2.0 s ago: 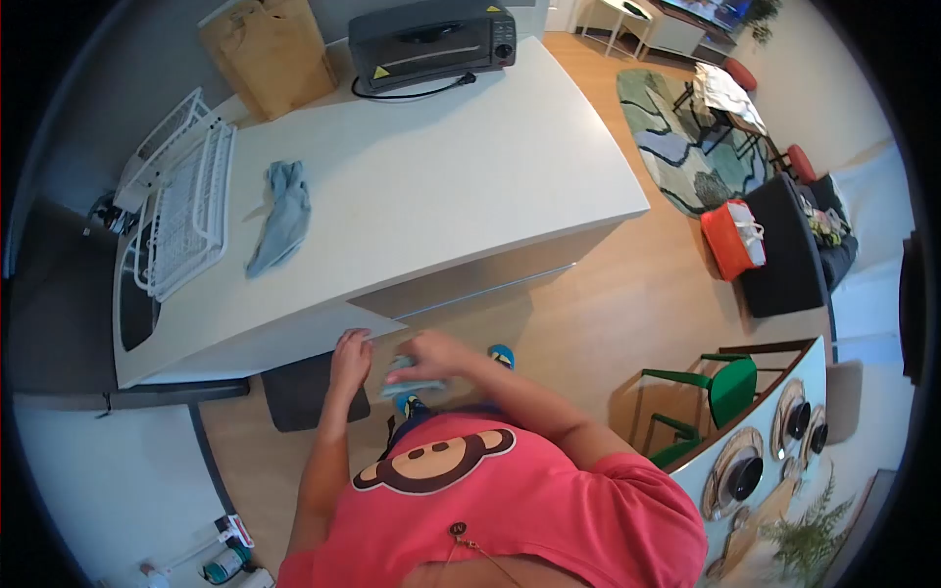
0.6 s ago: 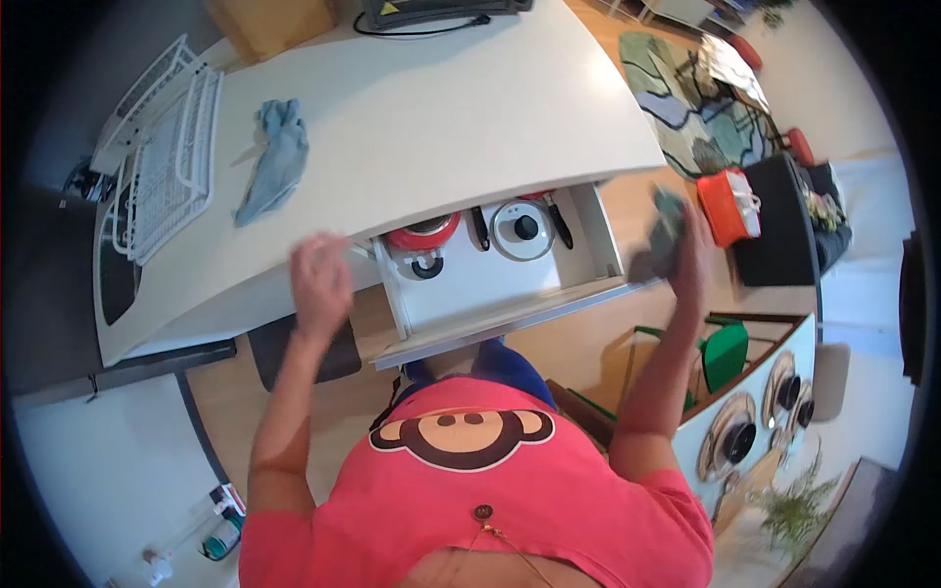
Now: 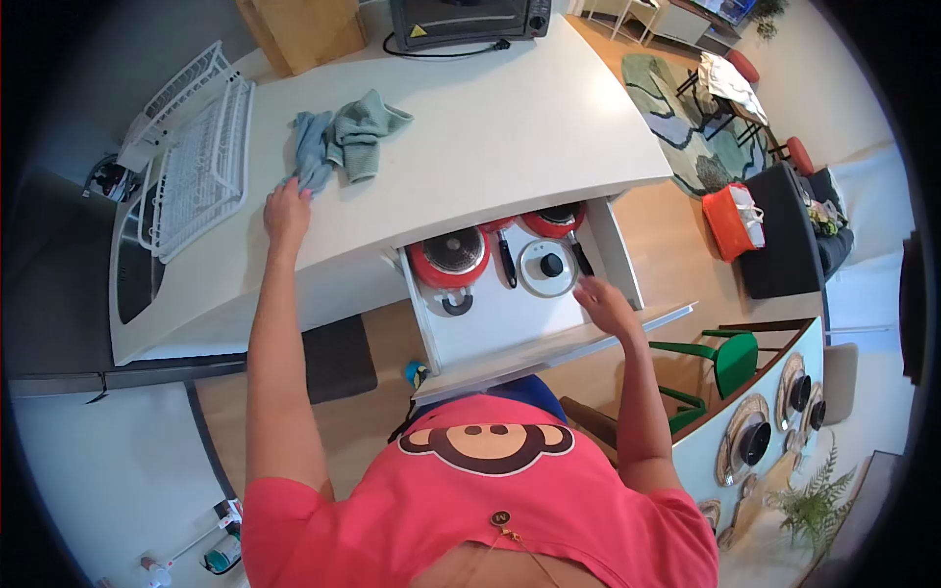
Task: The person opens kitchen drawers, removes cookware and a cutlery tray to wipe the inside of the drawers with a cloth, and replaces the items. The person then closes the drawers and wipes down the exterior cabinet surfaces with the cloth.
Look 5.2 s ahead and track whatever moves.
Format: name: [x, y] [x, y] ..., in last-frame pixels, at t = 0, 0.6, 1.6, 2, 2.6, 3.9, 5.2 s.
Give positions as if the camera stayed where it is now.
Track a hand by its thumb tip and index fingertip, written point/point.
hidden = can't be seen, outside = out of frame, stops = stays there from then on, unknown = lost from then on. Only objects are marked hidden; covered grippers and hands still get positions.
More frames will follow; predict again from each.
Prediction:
blue-grey cloth: [310, 151] [551, 309] [606, 253] [589, 287] [628, 313] [561, 311] hidden
shallow white utensil drawer: hidden hidden [545, 245] [531, 256] [535, 285] stops
wooden cutlery tray: hidden hidden [475, 270] [475, 270] [475, 270] [475, 270] [509, 297]
left hand: [306, 191]/[294, 180] [491, 274]/[505, 270] [457, 293]/[466, 298] [450, 326]/[442, 314] [472, 362]/[446, 386] [478, 354]/[452, 374] [495, 307]/[485, 290]
right hand: [577, 289]/[582, 283] [561, 278]/[545, 269] [605, 245]/[607, 231] [593, 288]/[591, 270] [636, 302]/[637, 302] [573, 307]/[564, 296] [581, 297]/[586, 298]

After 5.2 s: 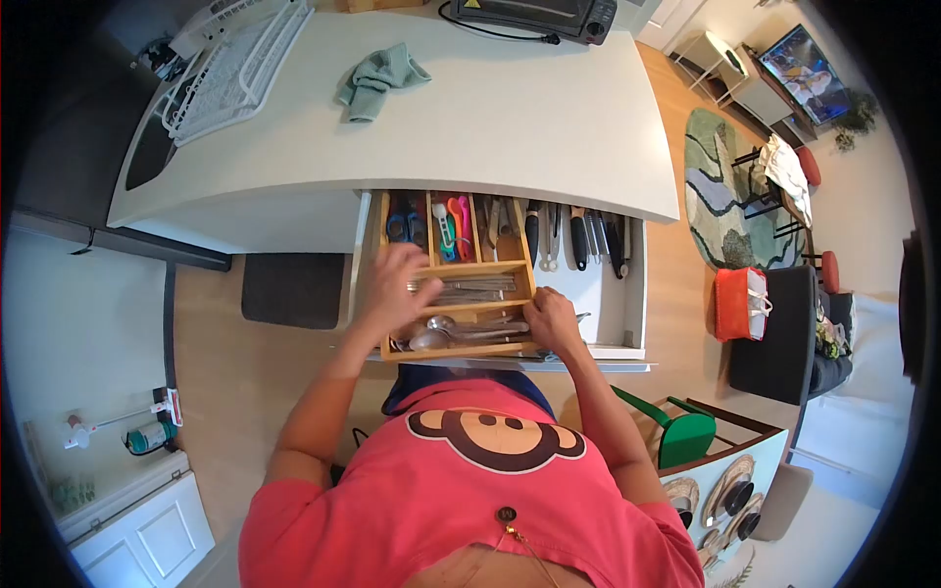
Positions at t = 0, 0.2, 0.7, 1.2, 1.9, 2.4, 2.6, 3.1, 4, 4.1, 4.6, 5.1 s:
blue-grey cloth: hidden hidden hidden hidden [528, 313] [475, 231] [471, 217] [433, 261] [402, 228] [396, 248] [451, 325] [432, 285]
wooden cutlery tray: [457, 275] [454, 281] [472, 310] [552, 354] [404, 95] [394, 106] stops
left hand: [429, 276]/[426, 256] [383, 256]/[387, 255] [407, 269]/[415, 277] [490, 325]/[500, 305] [345, 89]/[348, 88] [325, 94]/[311, 94] [279, 146]/[274, 136] [365, 285]/[359, 262] [362, 278]/[361, 276] [355, 272]/[357, 273] [355, 268]/[359, 279] [361, 273]/[360, 280]
right hand: [530, 302]/[537, 306] [528, 322]/[535, 323] [531, 397]/[535, 401] [575, 480]/[582, 471] [552, 249]/[549, 261] [463, 236]/[470, 210] [445, 188]/[456, 172] [430, 291]/[427, 259] [384, 222]/[388, 194] [381, 268]/[382, 238] [454, 330]/[470, 324] [415, 315]/[423, 276]

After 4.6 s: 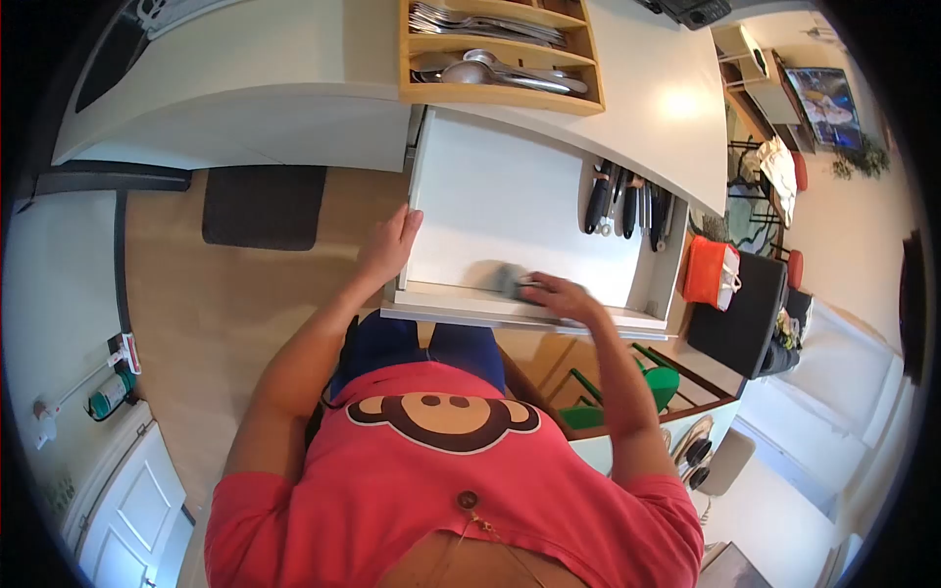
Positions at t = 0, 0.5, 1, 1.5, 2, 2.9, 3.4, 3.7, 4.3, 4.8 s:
blue-grey cloth: [515, 282] [497, 236] [498, 223] [520, 221] [520, 221] [520, 221] [520, 221] [520, 221] [528, 152] hidden
black spatula: hidden hidden hidden hidden hidden [597, 230] [603, 223] [614, 212] stops
bunch of cooking utensils: [634, 206] [634, 206] [634, 206] [634, 206] [634, 206] [632, 213] [632, 233] [635, 238] stops
left hand: [419, 211]/[411, 220] [421, 215]/[411, 221] [508, 211]/[511, 190] [553, 128]/[549, 116] [567, 151]/[565, 133] [630, 209]/[640, 184] [623, 260]/[635, 231] [605, 260]/[622, 225] [549, 154]/[551, 132] [554, 87]/[550, 77]
right hand: [524, 291]/[527, 280] [474, 268]/[485, 223] [465, 222]/[458, 212] [609, 269]/[605, 259] [638, 237]/[636, 227] [638, 224]/[658, 212] [630, 274]/[649, 258] [637, 275]/[654, 261] [588, 266]/[593, 238] [588, 269]/[601, 240]

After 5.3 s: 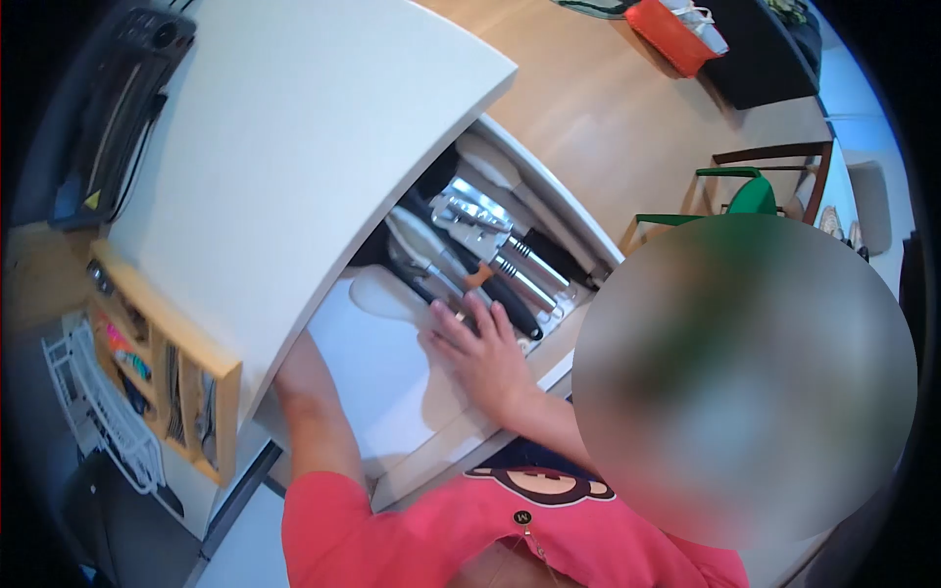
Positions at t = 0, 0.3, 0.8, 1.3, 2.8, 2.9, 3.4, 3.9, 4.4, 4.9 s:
blue-grey cloth: hidden hidden hidden hidden hidden [310, 360] [302, 353] [431, 403] [305, 421] [330, 436]
translucent white rice paddle: [390, 298] [390, 298] [390, 298] [390, 298] [388, 292] [387, 291] [423, 371] [462, 245] [481, 230] [481, 230]
small metal utensil: hidden hidden hidden [373, 411] [505, 222] stops
left hand: [268, 264]/[260, 256] [253, 334]/[244, 325] [302, 303]/[296, 288] [363, 429]/[345, 405] [302, 315]/[291, 292] [334, 332]/[318, 304] [318, 328]/[295, 296] [463, 415]/[475, 384] [353, 423]/[294, 375] [371, 447]/[335, 398]
right hand: [456, 365]/[432, 331] [452, 375]/[431, 328] [455, 375]/[428, 334] [411, 416]/[408, 400] [440, 339]/[444, 334] [438, 342]/[442, 339] [482, 408]/[490, 393] [502, 330]/[508, 291] [492, 345]/[482, 313] [500, 358]/[506, 337]

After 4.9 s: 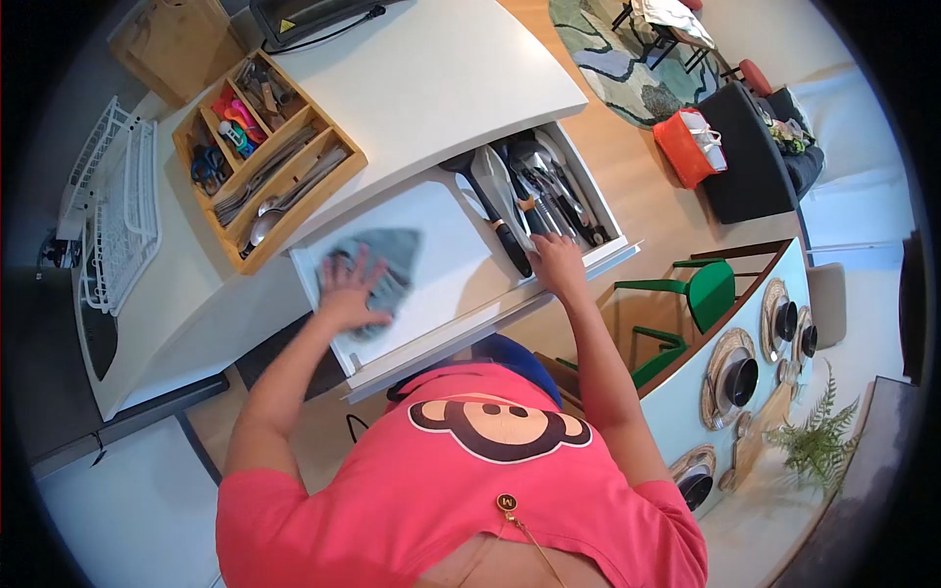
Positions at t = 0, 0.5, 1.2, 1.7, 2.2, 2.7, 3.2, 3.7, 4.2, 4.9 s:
blue-grey cloth: [373, 272] [445, 275] [399, 246] [433, 268] [504, 303] [271, 371] [330, 369] [427, 346] [658, 222] [613, 162]
black spatula: [487, 206] [463, 200] [484, 192] [491, 212] stops
left hand: [386, 318]/[380, 260] [444, 326]/[458, 287] [411, 312]/[415, 251] [440, 320]/[454, 279] [503, 323]/[517, 297] [262, 359]/[263, 365] [331, 365]/[326, 365] [247, 297]/[258, 279] [199, 293]/[196, 283] [239, 239]/[236, 241]
right hand: [530, 253]/[537, 241] [492, 244]/[494, 224] [491, 219]/[501, 215] [520, 243]/[522, 239] [548, 243]/[543, 248] [542, 243]/[542, 251] [424, 337]/[420, 309] [445, 340]/[436, 332] [661, 206]/[657, 203] [630, 137]/[611, 147]

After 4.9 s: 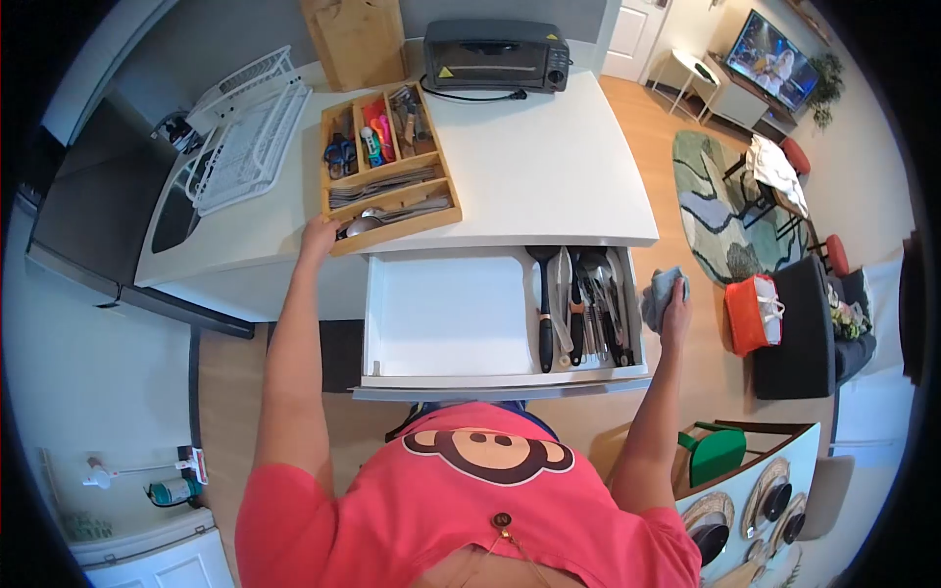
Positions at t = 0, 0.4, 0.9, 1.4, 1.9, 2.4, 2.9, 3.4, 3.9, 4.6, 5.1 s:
blue-grey cloth: [660, 297] [551, 297] [465, 390] [494, 429] [540, 453] [560, 439] [544, 388] [519, 359] [510, 366] [638, 352] [627, 286]
shallow white utensil drawer: [500, 315] [500, 315] [500, 315] [500, 315] [500, 315] [500, 315] [500, 315] [500, 315] [500, 315] [504, 321] [503, 295]
wooden cutlery tray: [385, 168] [379, 209] [353, 280] [352, 359] [402, 390] [451, 382] [458, 335] [438, 316] [430, 316] [463, 293] [463, 293]
left hand: [338, 222]/[334, 223] [327, 272]/[327, 264] [312, 364]/[305, 345] [333, 449]/[323, 431] [366, 482]/[358, 465] [397, 451]/[392, 437] [392, 364]/[390, 350] [394, 341]/[384, 332] [389, 349]/[386, 342] [369, 340]/[362, 344] [366, 302]/[372, 307]
right hand: [682, 278]/[664, 283] [555, 288]/[565, 261] [438, 354]/[445, 323] [469, 408]/[466, 381] [505, 432]/[502, 408] [534, 420]/[546, 413] [517, 360]/[530, 356] [503, 334]/[513, 329] [498, 347]/[514, 345] [635, 329]/[641, 334] [638, 273]/[639, 273]

